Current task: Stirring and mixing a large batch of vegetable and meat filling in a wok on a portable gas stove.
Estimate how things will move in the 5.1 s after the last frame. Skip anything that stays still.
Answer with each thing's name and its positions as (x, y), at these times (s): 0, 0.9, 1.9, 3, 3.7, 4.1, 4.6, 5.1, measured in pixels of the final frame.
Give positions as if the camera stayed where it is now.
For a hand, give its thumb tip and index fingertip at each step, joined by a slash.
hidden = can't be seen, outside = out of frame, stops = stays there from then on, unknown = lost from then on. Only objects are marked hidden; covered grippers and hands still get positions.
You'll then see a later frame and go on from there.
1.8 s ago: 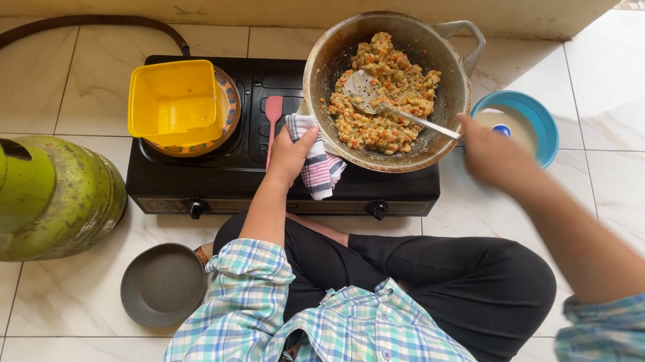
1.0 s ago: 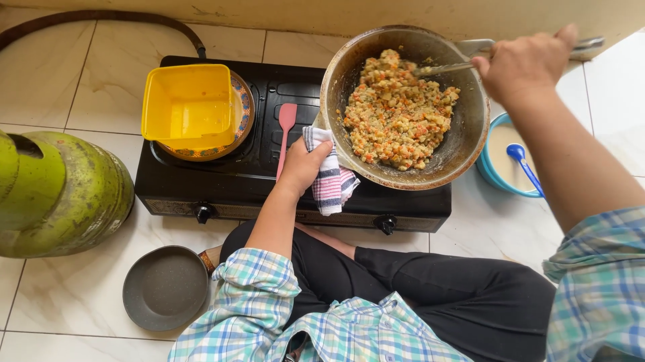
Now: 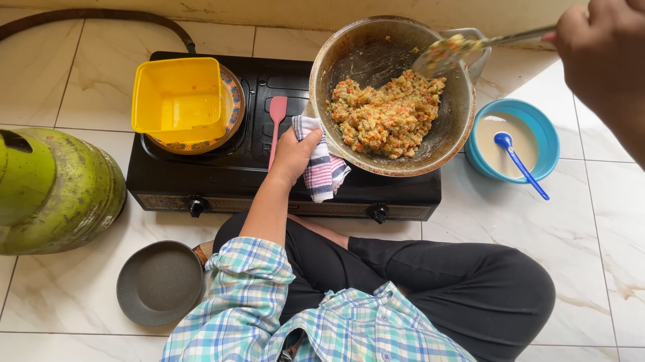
long metal slotted spatula: (499, 40) (437, 105) (476, 133) (430, 131) (481, 122) (435, 107) (458, 145) (469, 110)
right hand: (544, 20)/(590, 42) (467, 112)/(471, 121) (528, 165)/(528, 152) (461, 153)/(465, 149) (520, 155)/(519, 150) (460, 135)/(464, 133) (501, 174)/(503, 159) (543, 87)/(520, 86)

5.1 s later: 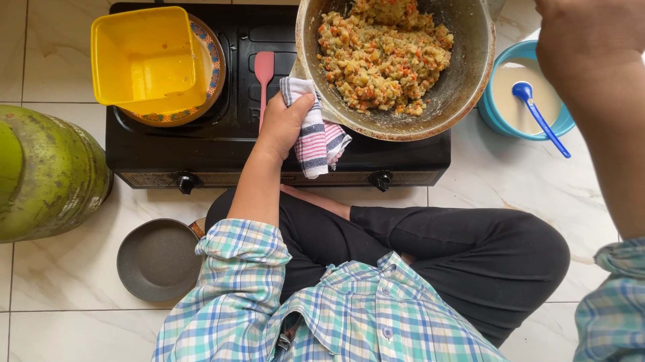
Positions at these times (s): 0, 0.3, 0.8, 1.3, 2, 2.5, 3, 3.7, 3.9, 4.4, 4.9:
long metal slotted spatula: (484, 56) (492, 32) (487, 96) (461, 112) (399, 89) (421, 74) (482, 86) (480, 99) (433, 87) (438, 56) (507, 55)
right hand: (577, 22)/(548, 22) (554, 74)/(530, 40) (554, 129)/(522, 103) (544, 112)/(536, 132) (424, 104)/(424, 98) (451, 105)/(435, 106) (514, 126)/(489, 131) (545, 74)/(539, 82) (480, 80)/(482, 94) (479, 77)/(468, 88) (549, 96)/(540, 105)

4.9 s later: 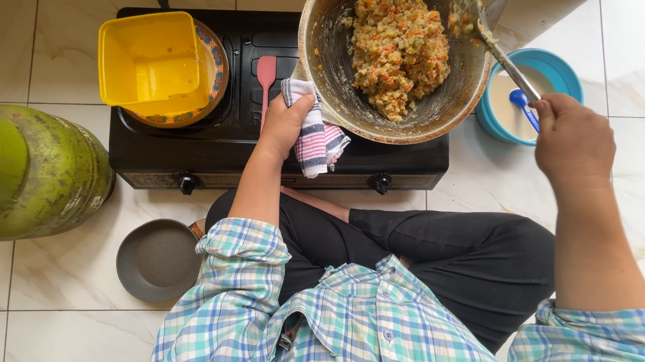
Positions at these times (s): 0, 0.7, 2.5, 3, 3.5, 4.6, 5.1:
long metal slotted spatula: (504, 62) (403, 100) (430, 29) (444, 9) outside (473, 90) (500, 85)
right hand: (545, 102)/(537, 111) (439, 131)/(441, 124) (481, 12)/(462, 21) unknown

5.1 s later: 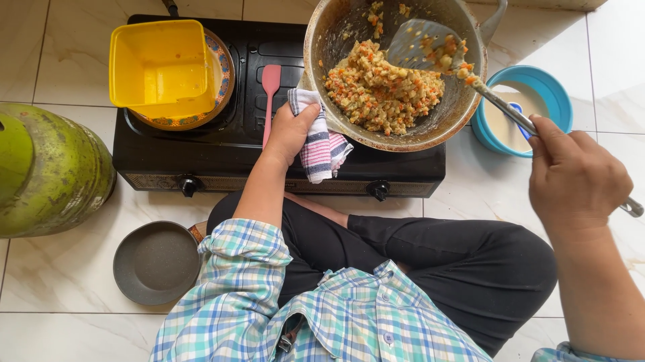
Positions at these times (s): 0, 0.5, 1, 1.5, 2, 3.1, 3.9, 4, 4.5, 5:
long metal slotted spatula: (494, 100) (442, 104) (432, 71) (482, 36) (480, 114) (421, 100) (478, 108) (470, 112) (470, 112) (483, 84)
right hand: (537, 136)/(536, 120) (476, 122)/(471, 131) (464, 86)/(468, 91) (530, 65)/(509, 39) (531, 143)/(517, 124) (456, 115)/(441, 114) (505, 155)/(494, 149) (497, 160)/(486, 151) (486, 157)/(473, 146) (488, 145)/(476, 132)

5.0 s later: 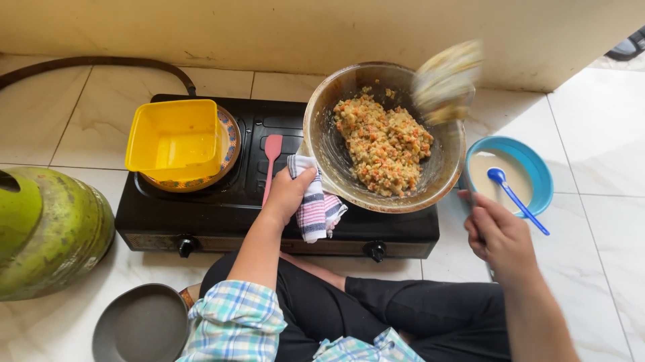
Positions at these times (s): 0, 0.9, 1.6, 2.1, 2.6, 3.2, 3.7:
long metal slotted spatula: (464, 156) (441, 198) (431, 154) (436, 176) (408, 184) (402, 162) (425, 177)
striped kitchen cloth: (313, 201) (316, 203) (288, 201) (296, 194) (299, 192) (291, 202) (305, 195)
left hand: (315, 170)/(316, 169) (315, 171)/(317, 172) (291, 172)/(291, 171) (298, 167)/(293, 168) (303, 167)/(297, 166) (296, 173)/(295, 172) (305, 169)/(302, 165)
right hand: (475, 210)/(463, 198) (477, 208)/(463, 199) (473, 184)/(458, 180) (473, 217)/(468, 206) (451, 211)/(443, 201) (431, 183)/(422, 170) (482, 169)/(470, 173)

